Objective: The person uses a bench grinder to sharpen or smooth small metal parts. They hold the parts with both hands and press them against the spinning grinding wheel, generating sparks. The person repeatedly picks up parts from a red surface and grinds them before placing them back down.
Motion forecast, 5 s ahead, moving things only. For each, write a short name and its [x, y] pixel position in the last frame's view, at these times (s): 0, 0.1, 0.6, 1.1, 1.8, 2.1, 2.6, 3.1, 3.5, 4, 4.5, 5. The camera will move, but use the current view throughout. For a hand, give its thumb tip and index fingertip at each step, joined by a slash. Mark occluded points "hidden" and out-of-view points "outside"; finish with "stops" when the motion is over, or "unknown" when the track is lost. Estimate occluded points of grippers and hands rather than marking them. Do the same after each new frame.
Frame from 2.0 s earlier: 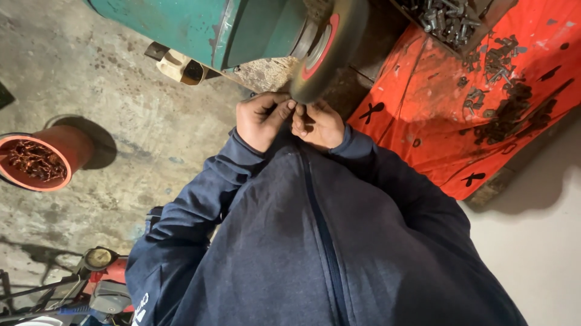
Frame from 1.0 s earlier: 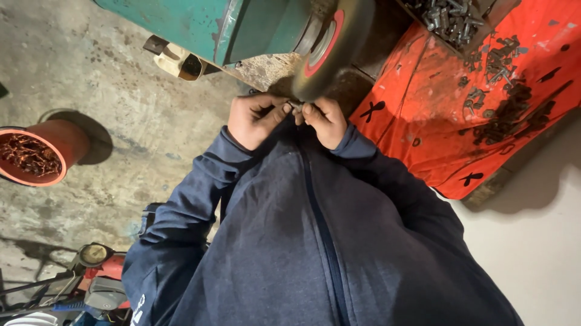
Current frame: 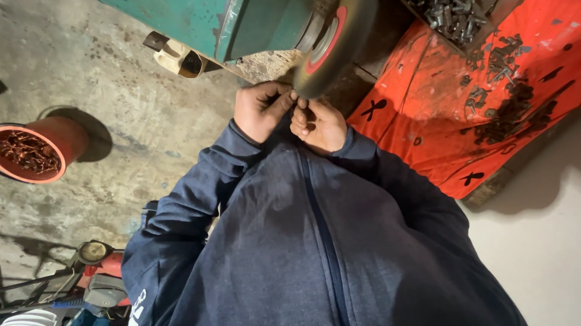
left hand: [293, 93]/[293, 92] [292, 96]/[294, 95] [295, 98]/[297, 96] [296, 102]/[303, 97] [296, 101]/[299, 99] [288, 122]/[294, 109] [291, 109]/[291, 106] [298, 103]/[298, 107] [300, 103]/[300, 104] [298, 104]/[294, 103] stops
right hand: [313, 97]/[305, 106] [314, 96]/[307, 107] [308, 102]/[300, 107] [308, 95]/[300, 109] [310, 101]/[304, 104] [298, 119]/[303, 117] [302, 105]/[299, 105] [309, 101]/[305, 106] [314, 96]/[311, 109] [315, 92]/[310, 106] [309, 97]/[310, 109] [306, 103]/[305, 96]

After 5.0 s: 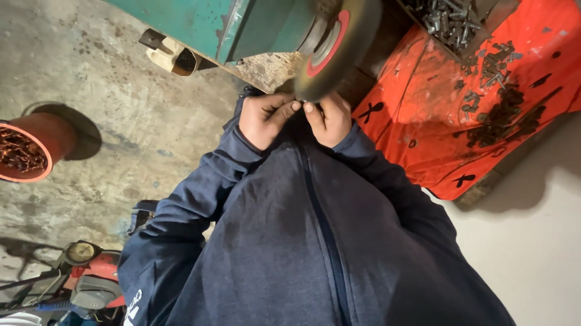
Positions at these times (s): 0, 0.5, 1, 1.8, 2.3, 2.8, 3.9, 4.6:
right hand: [308, 102]/[307, 95] [310, 97]/[307, 98] [311, 93]/[304, 104] [310, 96]/[308, 110] [299, 106]/[293, 112] stops

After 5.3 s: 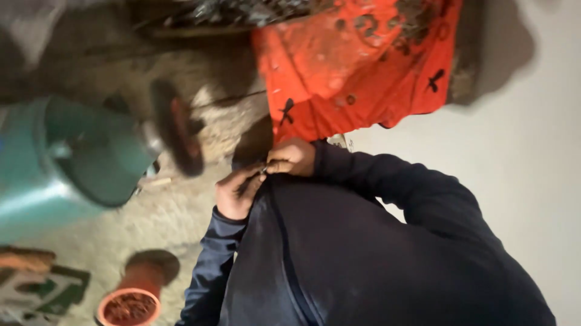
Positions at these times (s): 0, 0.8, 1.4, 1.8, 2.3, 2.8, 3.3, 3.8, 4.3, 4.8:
metal bolt with washer: hidden hidden [370, 57] [360, 68] [358, 84] [348, 81] [307, 93] [221, 159] [206, 162] [200, 148]
left hand: [262, 177]/[260, 166] [253, 5]/outside [368, 57]/[372, 34] [356, 70]/[357, 63] [346, 88]/[347, 81] [338, 93]/[337, 86] [298, 107]/[294, 100] [212, 171]/[207, 167] [182, 181]/[181, 175] [195, 173]/[184, 161]
right hand: [269, 171]/[273, 167] [373, 33]/[376, 23] [372, 62]/[377, 58] [360, 78]/[364, 63] [356, 95]/[363, 74] [350, 88]/[348, 74] [320, 95]/[314, 81] [229, 156]/[233, 154] [224, 158]/[225, 160] [215, 141]/[212, 150]

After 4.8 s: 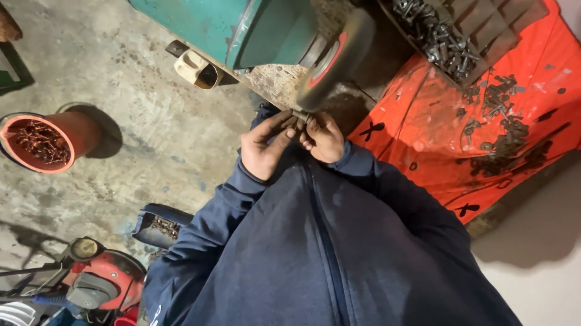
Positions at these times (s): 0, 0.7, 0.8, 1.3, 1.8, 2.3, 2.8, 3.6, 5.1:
left hand: [291, 132]/[289, 115] [300, 128]/[296, 105] [298, 129]/[298, 106] [293, 130]/[294, 108] [283, 119]/[282, 115] [291, 120]/[291, 107] [291, 123]/[292, 109] [297, 122]/[299, 110] [294, 116]/[295, 111]
right hand: [311, 120]/[298, 122] [314, 114]/[306, 122] [316, 114]/[308, 120] [314, 116]/[307, 122] [309, 121]/[294, 112] [315, 112]/[304, 118] [317, 113]/[307, 118] [323, 111]/[313, 122] [319, 112]/[308, 120]

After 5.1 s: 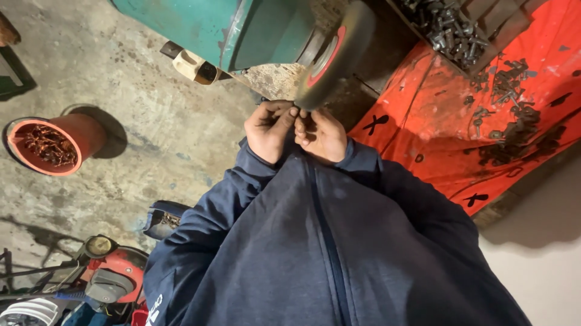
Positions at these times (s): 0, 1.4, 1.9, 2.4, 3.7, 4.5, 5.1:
metal bolt with washer: [300, 109] [303, 110] [308, 111] [306, 111] [311, 113] [308, 115] [310, 110]
left hand: [293, 113]/[293, 107] [295, 114]/[295, 113] [299, 113]/[297, 113] [298, 112]/[296, 109] [302, 118]/[301, 116] [303, 121]/[310, 116] [302, 114]/[308, 109]
right hand: [318, 107]/[307, 116] [323, 109]/[310, 113] [327, 104]/[319, 120] [325, 107]/[316, 119] [327, 113]/[318, 116] [314, 120]/[310, 110] [311, 114]/[304, 112]

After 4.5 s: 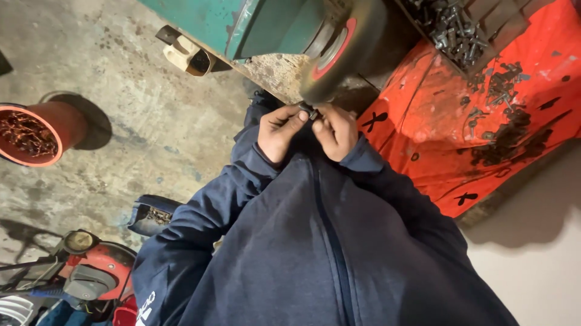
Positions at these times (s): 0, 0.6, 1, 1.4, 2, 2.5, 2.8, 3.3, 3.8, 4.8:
metal bolt with washer: [309, 110] [310, 105] [310, 107] [306, 106] [300, 121] [303, 116] [307, 113] [313, 109] stops
left hand: [303, 117]/[310, 111] [302, 109]/[308, 105] [304, 109]/[307, 108] [301, 113]/[305, 110] [296, 126]/[290, 122] [298, 125]/[294, 111] [300, 122]/[303, 115] [305, 112]/[306, 107] stops
right hand: [315, 116]/[310, 106] [310, 110]/[302, 108] [310, 111]/[301, 108] [309, 114]/[305, 113] [304, 125]/[306, 113] [310, 119]/[310, 114] [310, 122]/[314, 112] [319, 110]/[323, 105] [320, 109]/[323, 105] [322, 106]/[319, 109]

